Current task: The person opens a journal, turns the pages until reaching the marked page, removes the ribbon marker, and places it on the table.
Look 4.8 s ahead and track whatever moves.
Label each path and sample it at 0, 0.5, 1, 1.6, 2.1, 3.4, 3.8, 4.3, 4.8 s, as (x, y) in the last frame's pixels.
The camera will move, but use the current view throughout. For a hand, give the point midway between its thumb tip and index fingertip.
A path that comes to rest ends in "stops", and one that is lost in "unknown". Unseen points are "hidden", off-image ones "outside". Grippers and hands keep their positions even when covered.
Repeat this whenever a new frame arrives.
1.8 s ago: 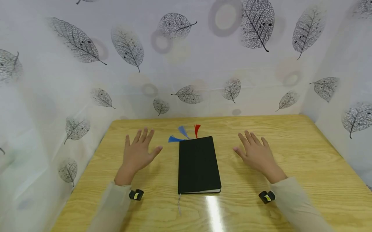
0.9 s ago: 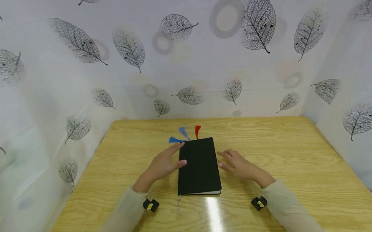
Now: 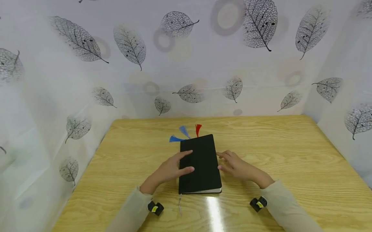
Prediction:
black hardcover journal: (199, 164) (198, 163) (195, 163) (194, 163) (192, 163) (179, 163) stops
left hand: (193, 160) (195, 157) (195, 152) (186, 144) (180, 145) (148, 161) (149, 166) (151, 167) (147, 164)
right hand: (217, 160) (211, 154) (198, 151) (186, 156) (203, 154) (203, 157) (203, 152) (193, 151) (184, 151)

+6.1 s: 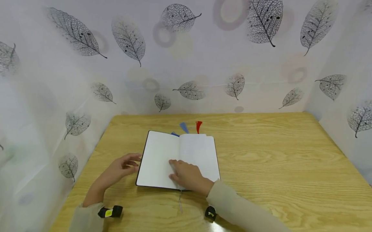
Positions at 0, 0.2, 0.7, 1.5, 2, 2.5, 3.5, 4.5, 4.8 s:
left hand: (139, 160) (143, 155) (158, 163) (158, 169) (158, 169) unknown
right hand: (169, 169) (169, 170) (169, 172) (198, 157) (203, 155) (189, 160) (172, 168) (174, 166) (187, 153)

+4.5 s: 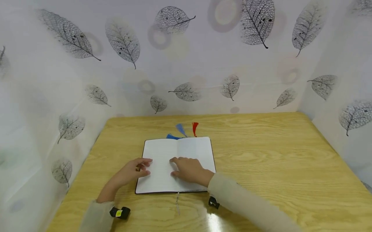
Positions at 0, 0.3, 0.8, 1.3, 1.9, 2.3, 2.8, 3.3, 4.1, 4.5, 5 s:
right hand: (171, 168) (183, 154) (196, 143) (199, 142) (198, 143) (198, 144) (201, 142) (203, 140) (198, 147) (191, 150) (174, 161)

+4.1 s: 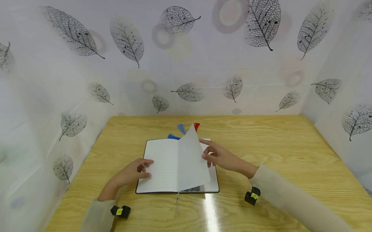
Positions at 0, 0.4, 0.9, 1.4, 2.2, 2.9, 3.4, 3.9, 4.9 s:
patterned bookmark with bright blue tassel: (193, 189) (193, 189) (193, 189) (193, 189) (193, 189) (193, 189) (187, 163) stops
left hand: (152, 168) (149, 170) (144, 170) (138, 165) (145, 162) (149, 165) (151, 167) stops
right hand: (200, 148) (193, 151) (175, 161) (170, 166) (167, 170) (186, 145) (196, 144) (192, 145) (193, 143)

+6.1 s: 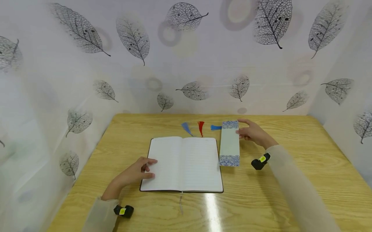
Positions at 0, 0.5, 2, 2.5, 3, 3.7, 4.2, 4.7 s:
patterned bookmark with bright blue tassel: (230, 143) (238, 159) (234, 163) stops
right hand: (237, 125) (240, 137) (235, 143) (210, 138) (206, 140) stops

